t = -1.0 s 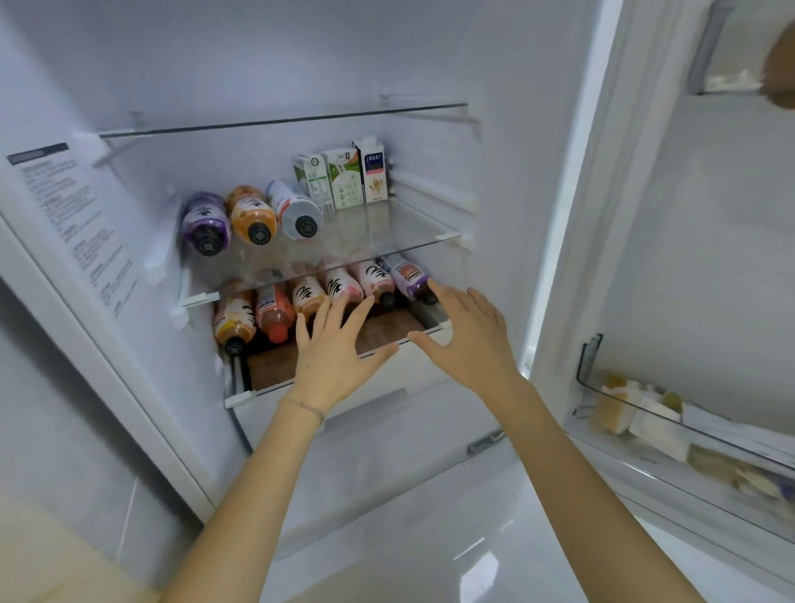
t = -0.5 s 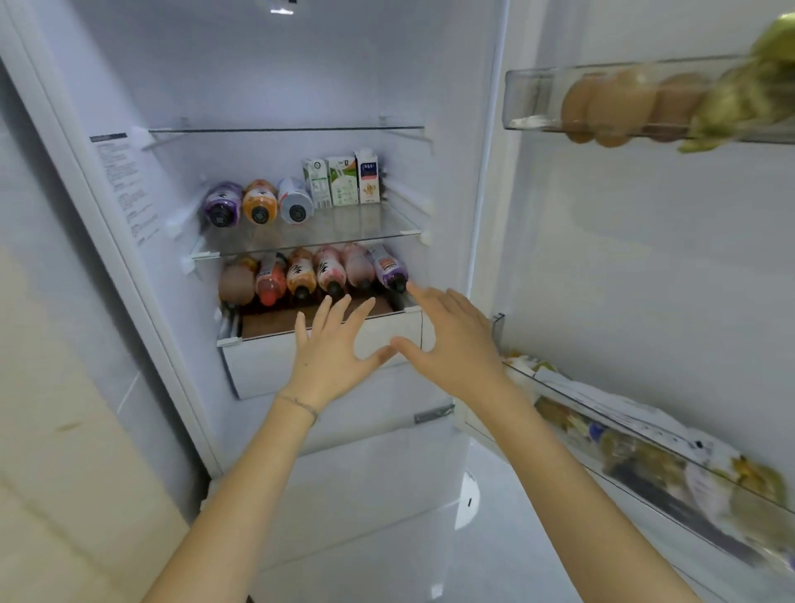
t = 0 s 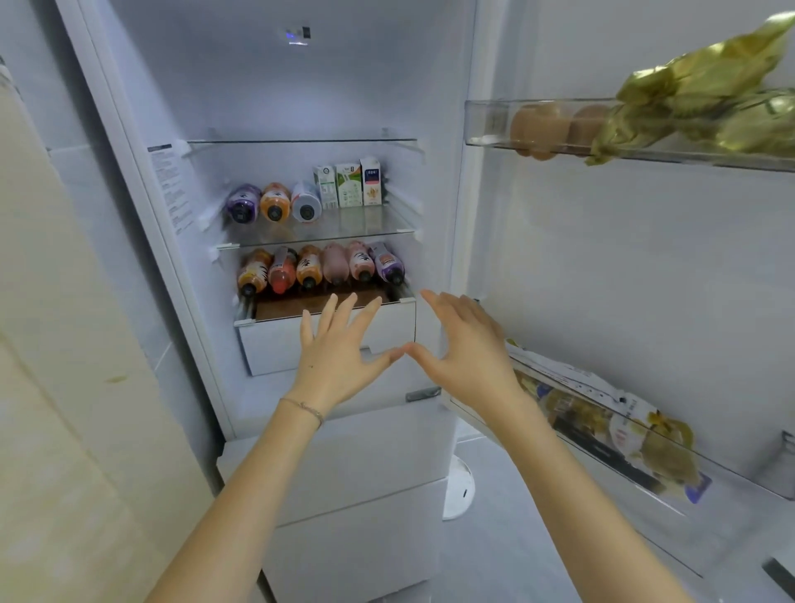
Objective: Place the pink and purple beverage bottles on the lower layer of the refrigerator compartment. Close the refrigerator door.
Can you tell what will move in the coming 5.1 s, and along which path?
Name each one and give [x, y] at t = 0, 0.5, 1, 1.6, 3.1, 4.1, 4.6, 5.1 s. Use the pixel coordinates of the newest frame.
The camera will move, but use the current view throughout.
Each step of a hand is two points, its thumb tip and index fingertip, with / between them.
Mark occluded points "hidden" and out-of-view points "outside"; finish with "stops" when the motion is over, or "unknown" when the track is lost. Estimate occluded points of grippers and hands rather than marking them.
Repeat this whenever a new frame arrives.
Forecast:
white upper refrigerator door: [634, 255] [634, 255] [634, 255] [634, 255] [450, 246] [335, 157] [338, 161] [318, 169]
left hand: [406, 347]/[379, 295] [472, 378]/[446, 312] [696, 427]/[612, 323] outside [750, 596]/[602, 455] [232, 321]/[129, 258] [242, 292]/[139, 240] [242, 295]/[158, 238]
right hand: [406, 338]/[427, 285] [511, 374]/[546, 305] [786, 447]/outside outside outside/[689, 439] [264, 356]/[257, 281] [281, 318]/[260, 263] [282, 324]/[269, 262]

